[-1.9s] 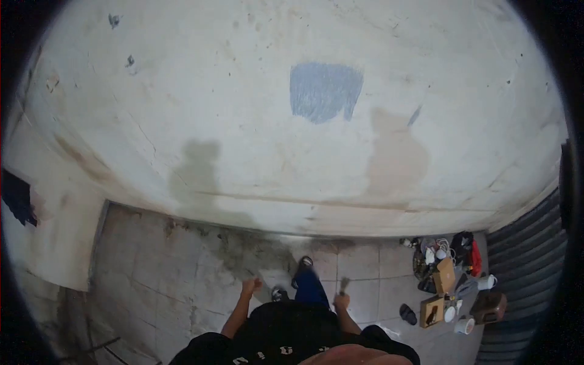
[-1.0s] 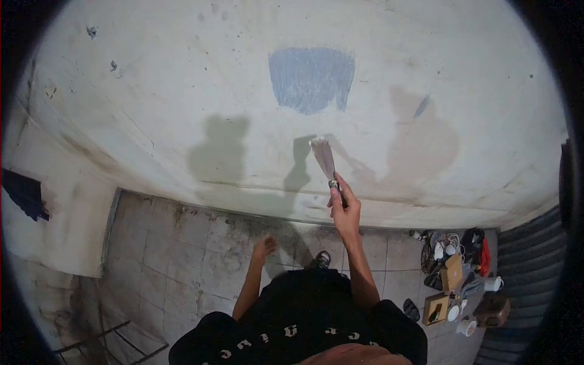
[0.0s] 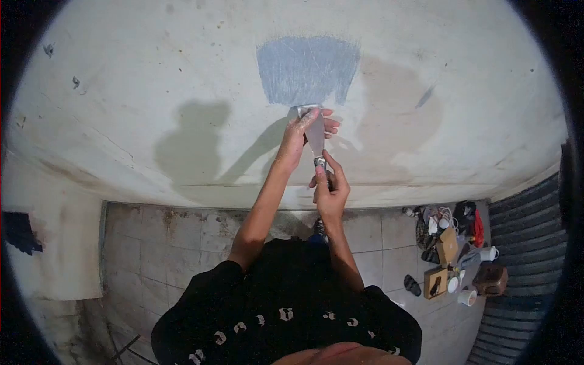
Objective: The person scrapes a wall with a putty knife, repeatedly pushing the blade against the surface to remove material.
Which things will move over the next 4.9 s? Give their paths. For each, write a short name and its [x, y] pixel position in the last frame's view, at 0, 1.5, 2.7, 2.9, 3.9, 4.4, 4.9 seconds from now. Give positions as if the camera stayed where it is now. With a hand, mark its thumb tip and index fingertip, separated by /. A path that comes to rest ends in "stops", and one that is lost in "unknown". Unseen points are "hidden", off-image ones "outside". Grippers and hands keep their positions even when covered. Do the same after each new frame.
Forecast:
metal putty knife: [317, 145] [316, 137] [317, 139] [332, 114] [327, 127] [326, 129] [315, 142]
left hand: [316, 108]/[330, 112] [328, 102]/[332, 114] [326, 101]/[333, 114] [343, 75]/[349, 90] [334, 88]/[341, 105] [335, 89]/[341, 105] [322, 106]/[328, 121]
right hand: [318, 168]/[324, 151] [310, 160]/[315, 147] [316, 161]/[324, 149] [327, 142]/[335, 130] [321, 156]/[329, 145] [320, 156]/[328, 143] [311, 166]/[318, 154]

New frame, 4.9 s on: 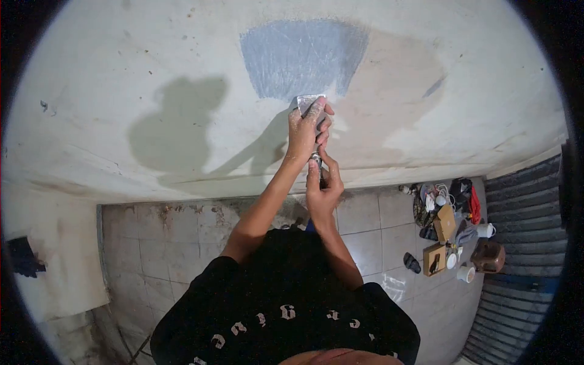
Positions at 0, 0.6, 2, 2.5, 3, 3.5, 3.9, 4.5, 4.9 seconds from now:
metal putty knife: [315, 139] [312, 138] [331, 129] [313, 140] [312, 140] [323, 135] [319, 139] stops
left hand: [322, 99]/[329, 115] [321, 102]/[329, 112] [343, 88]/[350, 102] [321, 101]/[329, 115] [323, 99]/[326, 117] [331, 94]/[339, 110] [324, 99]/[335, 115] [327, 97]/[332, 116] [327, 98]/[330, 117]
right hand: [311, 165]/[319, 151] [312, 164]/[318, 150] [328, 154]/[334, 140] [312, 166]/[317, 153] [311, 165]/[317, 151] [321, 161]/[328, 147] [319, 165]/[325, 151] [318, 167]/[325, 153] [316, 163]/[321, 150]

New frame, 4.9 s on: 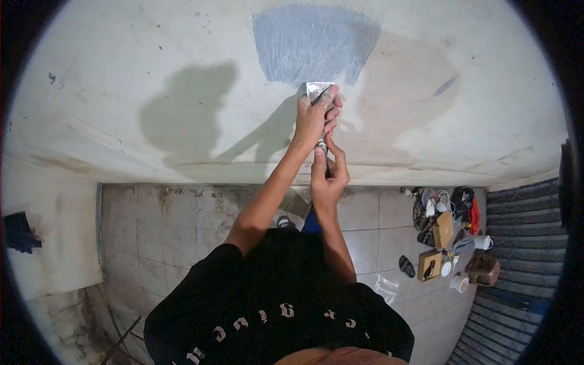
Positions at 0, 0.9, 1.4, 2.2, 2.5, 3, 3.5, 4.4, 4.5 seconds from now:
metal putty knife: [322, 125] [327, 120] [329, 123] [336, 114] [338, 110] [334, 110] [327, 124] [347, 105] [333, 120]
left hand: [335, 87]/[337, 106] [341, 80]/[340, 101] [342, 79]/[343, 99] [349, 72]/[350, 94] [351, 72]/[352, 95] [351, 67]/[350, 90] [342, 80]/[341, 101] [367, 61]/[366, 84] [349, 77]/[349, 97]
right hand: [319, 152]/[325, 139] [319, 151]/[328, 138] [324, 152]/[331, 139] [329, 146]/[337, 133] [331, 146]/[339, 134] [328, 138]/[338, 125] [324, 147]/[334, 133] [342, 133]/[349, 121] [331, 146]/[338, 133]

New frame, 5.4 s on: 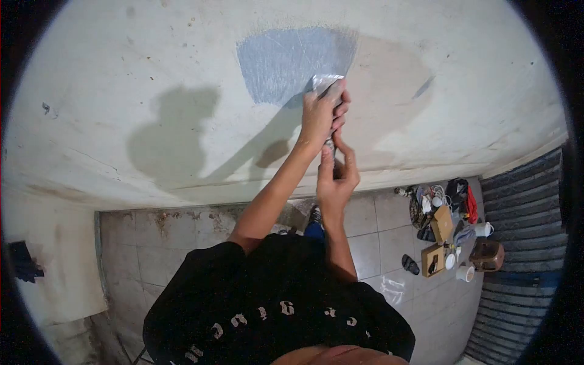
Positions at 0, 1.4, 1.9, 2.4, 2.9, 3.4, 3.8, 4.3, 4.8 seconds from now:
metal putty knife: [329, 122] [315, 137] [317, 130] [318, 134] [318, 136] [321, 136] [327, 132] [323, 138] [321, 142]
left hand: [342, 82]/[344, 103] [327, 97]/[328, 114] [333, 94]/[331, 113] [333, 92]/[333, 112] [330, 96]/[331, 115] [331, 92]/[334, 111] [333, 99]/[336, 119] [332, 98]/[334, 118] [328, 105]/[330, 122]
right hand: [325, 152]/[332, 140] [311, 162]/[317, 148] [309, 159]/[314, 147] [313, 160]/[317, 149] [316, 162]/[322, 151] [321, 158]/[328, 146] [324, 158]/[330, 147] [322, 162]/[329, 151] [321, 165]/[327, 152]

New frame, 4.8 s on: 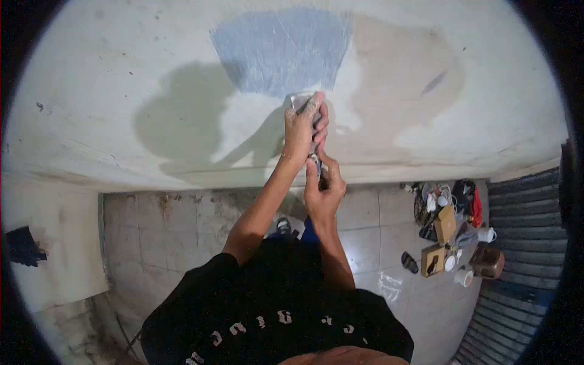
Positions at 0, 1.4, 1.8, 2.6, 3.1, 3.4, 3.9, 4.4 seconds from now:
metal putty knife: [311, 138] [317, 120] [309, 137] [309, 135] [311, 134] [309, 136] [311, 129] [307, 135]
left hand: [320, 97]/[322, 117] [324, 72]/[331, 96] [317, 94]/[322, 115] [318, 92]/[323, 114] [320, 91]/[325, 112] [318, 94]/[322, 115] [319, 87]/[323, 110] [316, 92]/[320, 113]
right hand: [310, 162]/[319, 149] [316, 150]/[326, 136] [307, 166]/[316, 153] [308, 163]/[315, 151] stops

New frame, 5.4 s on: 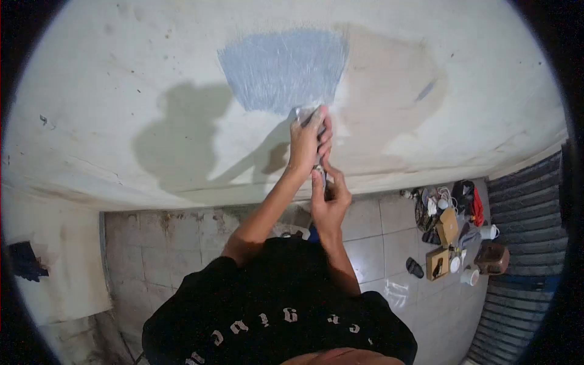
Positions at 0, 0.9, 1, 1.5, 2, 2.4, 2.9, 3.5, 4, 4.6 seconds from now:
metal putty knife: [316, 149] [314, 151] [315, 150] [329, 126] [313, 150] [320, 139] [319, 144] [314, 151] [319, 139] [324, 184]
left hand: [326, 106]/[327, 128] [322, 111]/[325, 131] [323, 112]/[325, 131] [342, 77]/[343, 101] [321, 111]/[325, 130] [329, 95]/[333, 117] [329, 105]/[331, 127] [325, 108]/[326, 130] [331, 99]/[335, 118] [234, 277]/[234, 278]
right hand: [315, 171]/[324, 157] [314, 175]/[322, 163] [314, 175]/[321, 163] [326, 154]/[333, 140] [315, 175]/[323, 162] [317, 168]/[327, 155] [317, 170]/[324, 158] [316, 172]/[325, 160] [315, 167]/[323, 154] [326, 204]/[330, 193]

